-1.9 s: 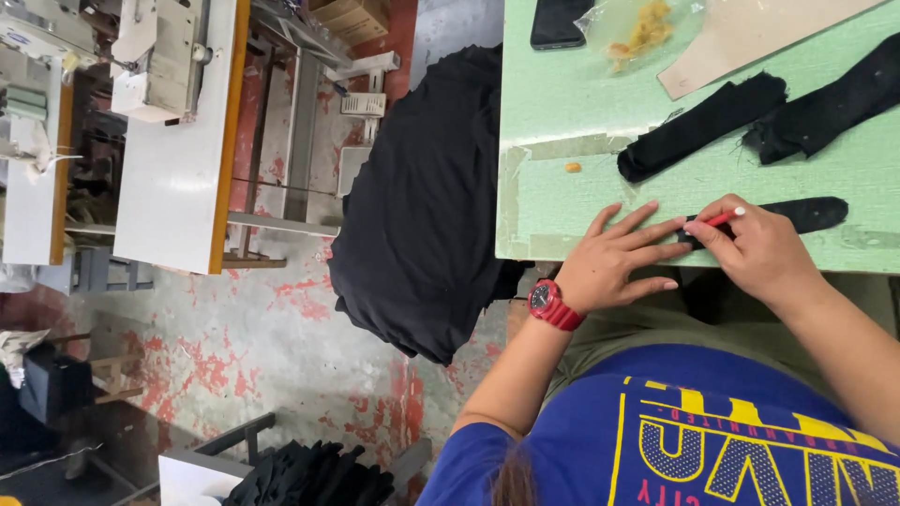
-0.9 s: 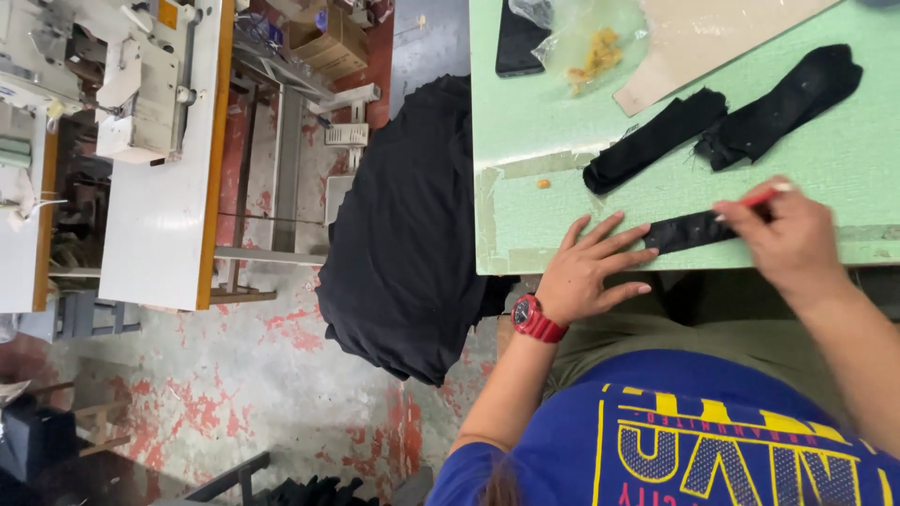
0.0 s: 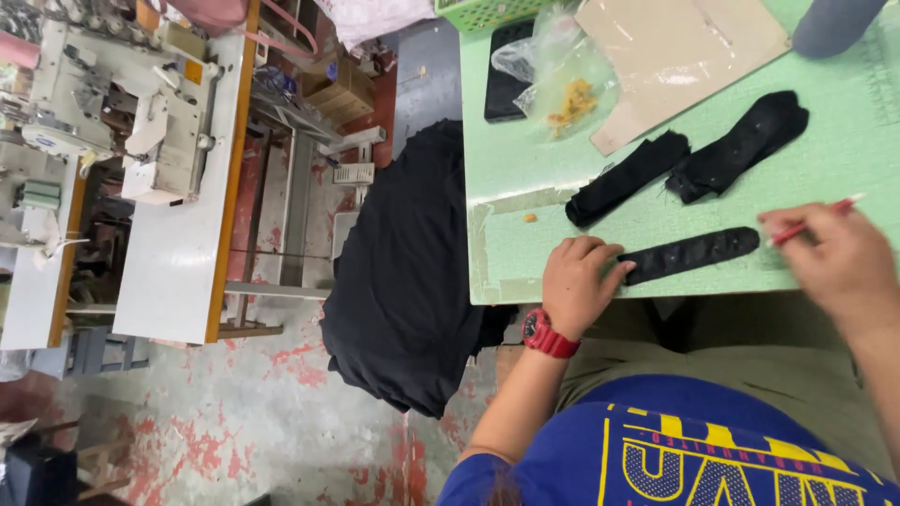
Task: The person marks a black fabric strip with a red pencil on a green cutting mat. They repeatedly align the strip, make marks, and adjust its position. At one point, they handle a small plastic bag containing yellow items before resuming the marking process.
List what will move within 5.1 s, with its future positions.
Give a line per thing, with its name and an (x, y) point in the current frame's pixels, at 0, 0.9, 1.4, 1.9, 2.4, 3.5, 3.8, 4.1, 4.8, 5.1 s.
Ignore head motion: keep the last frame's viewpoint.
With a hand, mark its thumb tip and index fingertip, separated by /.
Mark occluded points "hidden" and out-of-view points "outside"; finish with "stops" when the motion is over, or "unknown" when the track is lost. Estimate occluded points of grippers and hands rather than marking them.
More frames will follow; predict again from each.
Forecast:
red pencil: (813, 222) (776, 221) (733, 115) (670, 146) (763, 165) (755, 236) (818, 190) (684, 242) (686, 233) (699, 243)
black fabric strip: (686, 254) (686, 252) (688, 154) (727, 129) stops
black fabric strip: hidden hidden hidden (636, 162) (673, 202) (682, 255) (680, 251) (665, 259) stops
left hand: (631, 263)/(620, 250) (648, 258)/(628, 257) (637, 184)/(624, 170) (624, 179)/(622, 179) (635, 214)/(631, 212) (711, 299)/(725, 258) (704, 308)/(712, 260) (622, 320)/(628, 280) stops
right hand: (776, 228)/(773, 226) (746, 246)/(773, 249) (711, 134)/(706, 125) (660, 180)/(655, 168) (714, 192)/(709, 176) (727, 243)/(736, 244) (774, 194)/(779, 203) (666, 245)/(670, 246) (655, 244)/(664, 248) (676, 252)/(685, 257)

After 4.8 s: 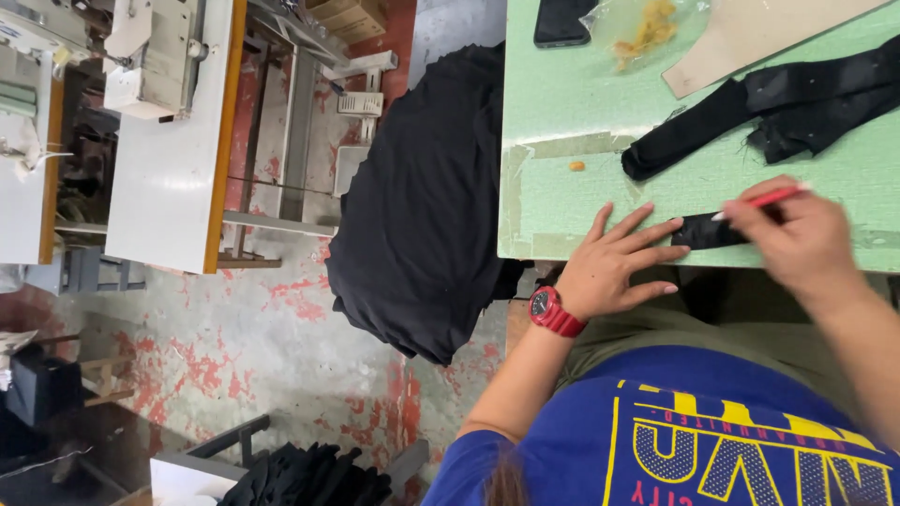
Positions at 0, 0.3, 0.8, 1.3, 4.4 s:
red pencil: (764, 200) (771, 212) outside outside outside
black fabric strip: (724, 228) (730, 225) (747, 225) (777, 187) (820, 96)
left hand: (673, 288)/(686, 251) (674, 286)/(684, 251) (673, 235)/(665, 215) (716, 196)/(699, 198) (804, 210)/(800, 202)
right hand: (723, 210)/(731, 216) (742, 221)/(750, 227) (867, 192)/(861, 195) (870, 168)/(887, 176) outside

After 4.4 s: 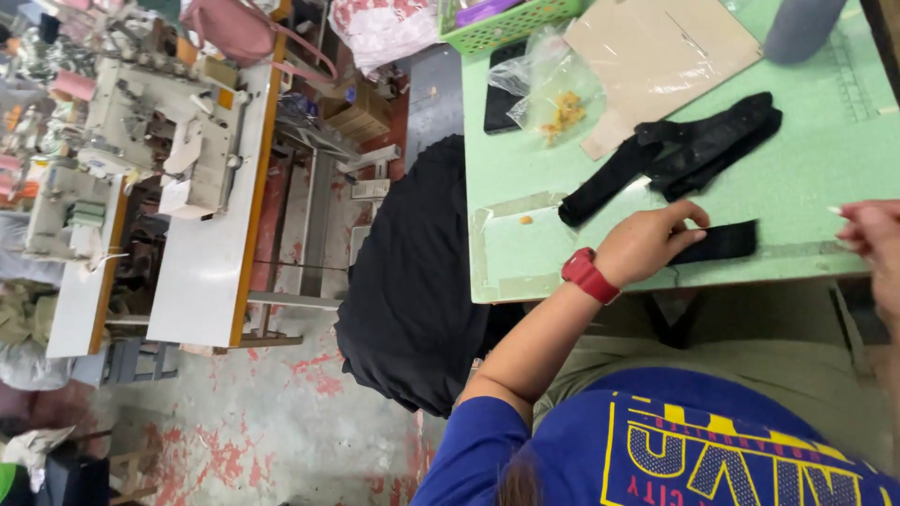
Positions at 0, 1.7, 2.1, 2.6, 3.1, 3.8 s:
red pencil: (852, 214) hidden (741, 220) (719, 211) (625, 255) (672, 241)
black fabric strip: (706, 243) (661, 250) (670, 247) (659, 248) (670, 245) (648, 257)
left hand: (702, 233)/(702, 228) (665, 285)/(658, 245) (695, 304)/(701, 248) (690, 301)/(695, 248) (612, 334)/(612, 284) (611, 330)/(610, 285)

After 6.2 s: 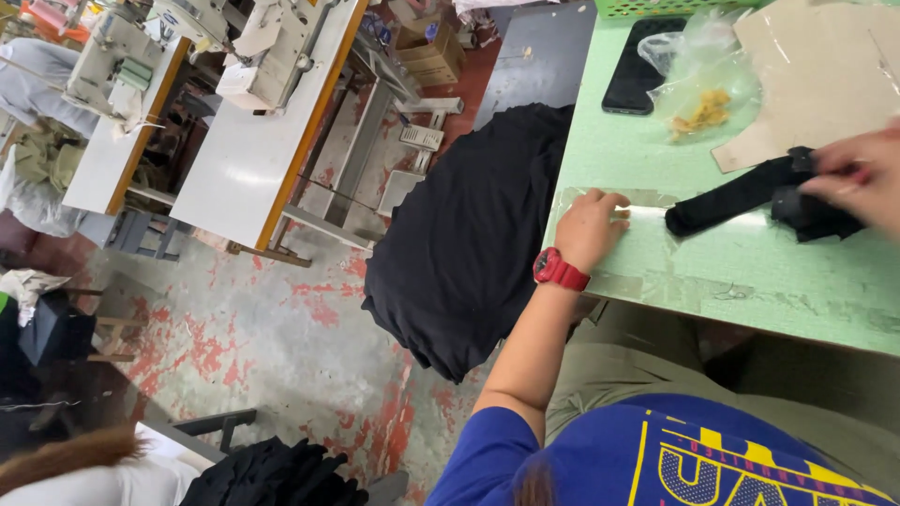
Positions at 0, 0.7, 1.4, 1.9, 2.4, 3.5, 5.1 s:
red pencil: (861, 174) (735, 194) outside outside outside (806, 286) outside
black fabric strip: (832, 205) hidden hidden (871, 198) stops
black fabric strip: hidden (704, 221) (777, 222) (788, 279) (820, 298) (814, 297) (879, 190)
left hand: (625, 224)/(625, 212) outside (692, 302)/(677, 297) (785, 327)/(787, 272) (824, 376)/(865, 307) (727, 361)/(752, 310) (748, 309)/(742, 267)
right hand: (774, 204)/(782, 179) (712, 235)/(719, 224) (848, 220)/(893, 223) outside outside (790, 283)/(792, 289) outside

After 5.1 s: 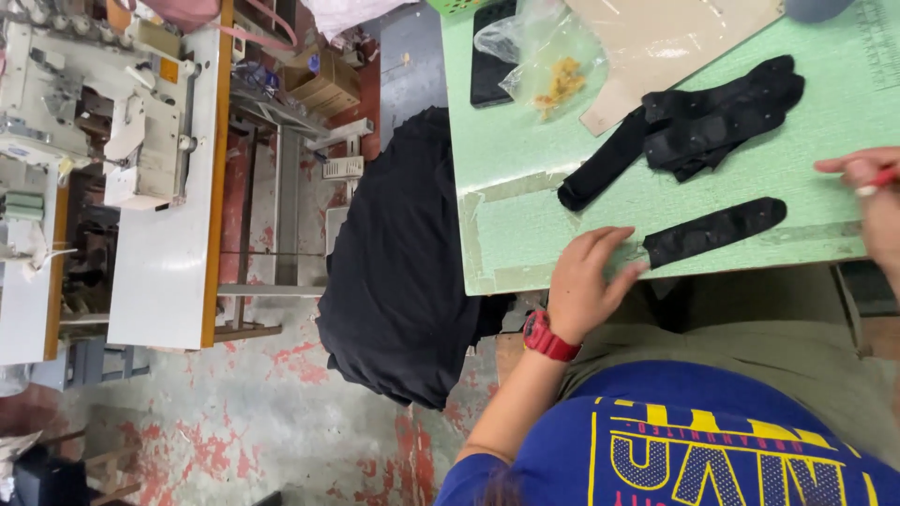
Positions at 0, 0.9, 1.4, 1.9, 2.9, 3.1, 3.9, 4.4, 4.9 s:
red pencil: (879, 180) hidden hidden hidden (874, 192) (832, 183) (880, 178) (808, 191) (834, 162)
black fabric strip: hidden hidden (624, 142) (627, 113) (695, 232) (744, 225) (710, 222) stops
left hand: (647, 269)/(632, 229) (614, 184)/(597, 163) (612, 178)/(603, 164) (573, 130)/(569, 136) (702, 272)/(680, 232) (762, 277)/(744, 237) (673, 239)/(703, 219) (760, 290)/(771, 225) (750, 295)/(760, 228)
right hand: (846, 167)/(830, 167) (842, 54)/(834, 58) unknown

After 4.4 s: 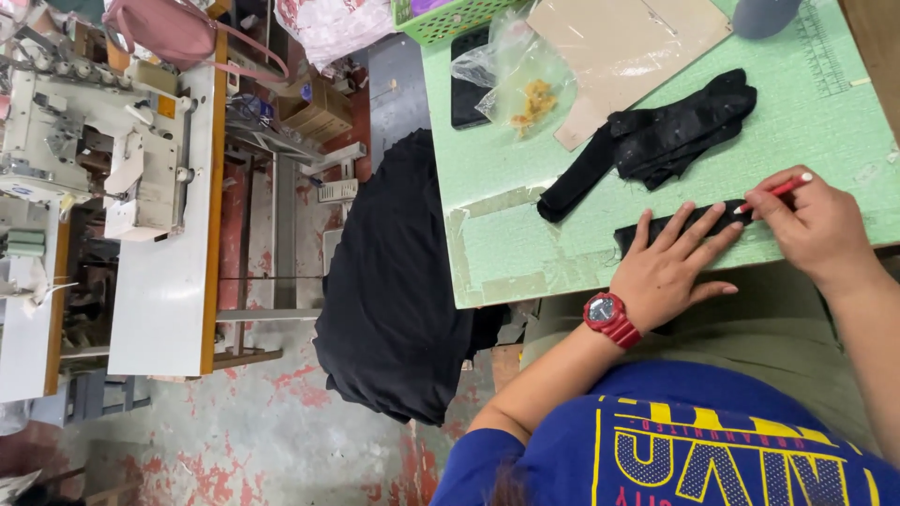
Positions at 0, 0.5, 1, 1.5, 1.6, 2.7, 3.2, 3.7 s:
red pencil: (775, 191) (796, 163) (651, 224) (693, 201) (699, 210) (816, 174) (771, 124) (756, 150)
black fabric strip: (685, 228) (688, 225) (705, 220) (684, 226) (684, 228) (685, 222) (688, 126) (688, 126)
left hand: (737, 289)/(739, 225) (727, 294)/(729, 229) (632, 302)/(633, 248) (630, 299)/(631, 250) (630, 297)/(631, 251) (626, 258)/(619, 235) (625, 172)/(614, 176) (588, 196)/(578, 189)
right hand: (754, 192)/(760, 196) (763, 164)/(783, 180) (635, 226)/(645, 230) (670, 204)/(682, 210) (676, 214)/(687, 221) (789, 162)/(780, 155) (761, 120)/(750, 115) (718, 144)/(732, 139)

